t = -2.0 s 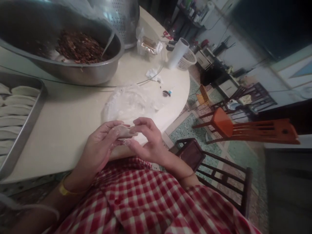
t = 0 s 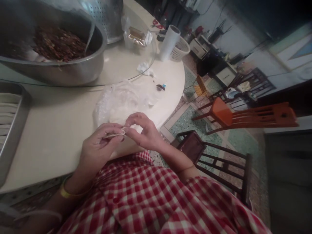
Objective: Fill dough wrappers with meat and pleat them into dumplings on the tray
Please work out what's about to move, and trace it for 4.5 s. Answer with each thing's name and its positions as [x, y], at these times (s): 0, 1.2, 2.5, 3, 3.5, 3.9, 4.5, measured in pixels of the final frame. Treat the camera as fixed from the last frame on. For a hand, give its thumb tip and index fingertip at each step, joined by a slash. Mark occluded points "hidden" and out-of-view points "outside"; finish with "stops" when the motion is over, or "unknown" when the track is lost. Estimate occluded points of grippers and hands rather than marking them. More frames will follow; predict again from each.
folded crescent dumpling: [116, 135] [119, 135] [121, 134] [125, 139] stops
left hand: [122, 135]/[121, 134] [124, 135]/[125, 133] [125, 131]/[125, 131] [127, 140]/[128, 140] [129, 146]/[124, 139] [127, 143]/[123, 142] [123, 136]/[126, 134]
right hand: [123, 129]/[124, 131] [132, 128]/[132, 132] [141, 117]/[127, 114] [123, 111]/[104, 116] [126, 111]/[107, 114] [127, 112]/[111, 113] [128, 114]/[111, 112]

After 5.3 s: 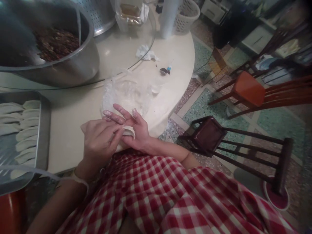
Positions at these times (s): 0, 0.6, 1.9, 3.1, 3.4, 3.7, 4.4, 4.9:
left hand: [122, 128]/[123, 129] [119, 130]/[122, 127] [121, 133]/[125, 131] [129, 136]/[135, 133] [131, 137]/[133, 137] [133, 138]/[135, 139] [125, 132]/[129, 131] [123, 130]/[126, 128]
right hand: [130, 112]/[114, 106] [134, 109]/[118, 105] [129, 114]/[115, 107] [132, 111]/[117, 107] [131, 111]/[115, 108] [134, 111]/[115, 106] [136, 111]/[120, 107] [139, 110]/[123, 105]

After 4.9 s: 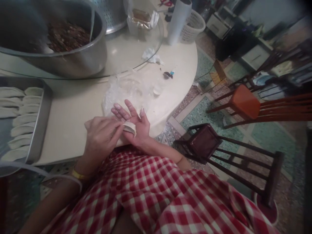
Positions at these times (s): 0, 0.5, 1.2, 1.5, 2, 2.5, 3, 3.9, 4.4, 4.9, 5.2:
folded crescent dumpling: [129, 128] [127, 128] [114, 128] [29, 123] outside outside outside outside stops
left hand: [122, 126]/[126, 124] [120, 128]/[124, 120] [108, 123]/[112, 123] [16, 114]/[45, 119] outside outside/[12, 124] outside/[2, 126] outside [125, 108]/[128, 106] [107, 112]/[100, 120] [118, 107]/[125, 104]
right hand: [140, 109]/[124, 101] [137, 108]/[122, 101] [126, 108]/[107, 106] [126, 107]/[108, 107] [135, 102]/[120, 100] [135, 101]/[120, 100] [136, 101]/[123, 100] [155, 107]/[141, 103] [145, 118]/[140, 113] [135, 113]/[129, 107] [120, 126]/[111, 125]

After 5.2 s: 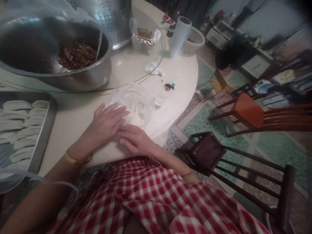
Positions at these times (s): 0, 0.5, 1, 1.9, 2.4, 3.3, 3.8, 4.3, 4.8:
round dough wrapper: [132, 119] [132, 119] [132, 119] [130, 119] [126, 120] [100, 105] [106, 109] [99, 120] [111, 124]
left hand: [120, 121]/[127, 116] [103, 126]/[102, 130] [128, 112]/[131, 112] [127, 116]/[125, 119] [109, 96]/[121, 99] [91, 99]/[106, 95] [86, 104]/[101, 98] [70, 104]/[102, 96] [93, 100]/[122, 99]
right hand: [121, 140]/[112, 138] [125, 134]/[117, 133] [103, 153]/[103, 147] [141, 121]/[135, 118] [125, 116]/[123, 117] [93, 98]/[94, 102] [94, 98]/[99, 101] [110, 149]/[105, 150] [90, 106]/[113, 114]

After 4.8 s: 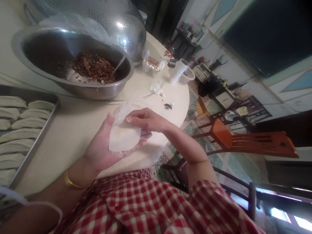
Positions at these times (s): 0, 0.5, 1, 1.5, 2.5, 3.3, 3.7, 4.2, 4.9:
round dough wrapper: [124, 135] [118, 122] [105, 116] [98, 116] [97, 117] [98, 118] [98, 118] [99, 118] [95, 113]
metal spoon: [118, 66] [118, 66] [117, 69] [112, 72] [97, 66] [108, 65] [100, 69] [82, 73] [109, 78]
left hand: [116, 112]/[137, 114] [97, 113]/[118, 109] [76, 102]/[104, 95] [68, 105]/[95, 94] [70, 107]/[92, 96] [71, 107]/[93, 96] [72, 108]/[94, 97] [77, 109]/[91, 97] [63, 103]/[88, 92]
right hand: [122, 119]/[131, 127] [120, 106]/[122, 109] [126, 55]/[125, 57] [119, 60]/[118, 63] [85, 52]/[90, 62] [105, 50]/[108, 62] [97, 54]/[101, 67] [86, 62]/[83, 64] [118, 60]/[123, 70]

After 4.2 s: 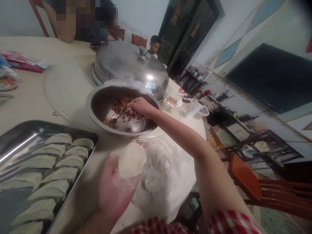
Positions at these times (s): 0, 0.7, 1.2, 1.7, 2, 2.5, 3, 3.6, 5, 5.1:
round dough wrapper: [132, 161] [127, 153] [130, 154] stops
metal spoon: [122, 114] [151, 131] [156, 156] [152, 175] [155, 171] [158, 174] [159, 161] [163, 162] [157, 155] [154, 153]
left hand: [119, 153]/[133, 143] [108, 146]/[127, 134] [112, 146]/[132, 137] stops
right hand: [128, 107]/[127, 110] [163, 116]/[165, 122] [172, 146]/[165, 147] [169, 171]/[160, 170] [174, 162]/[165, 163] [176, 164]/[168, 166] [179, 155]/[169, 155] [185, 154]/[174, 155] [177, 144]/[170, 144] [172, 144]/[166, 144]

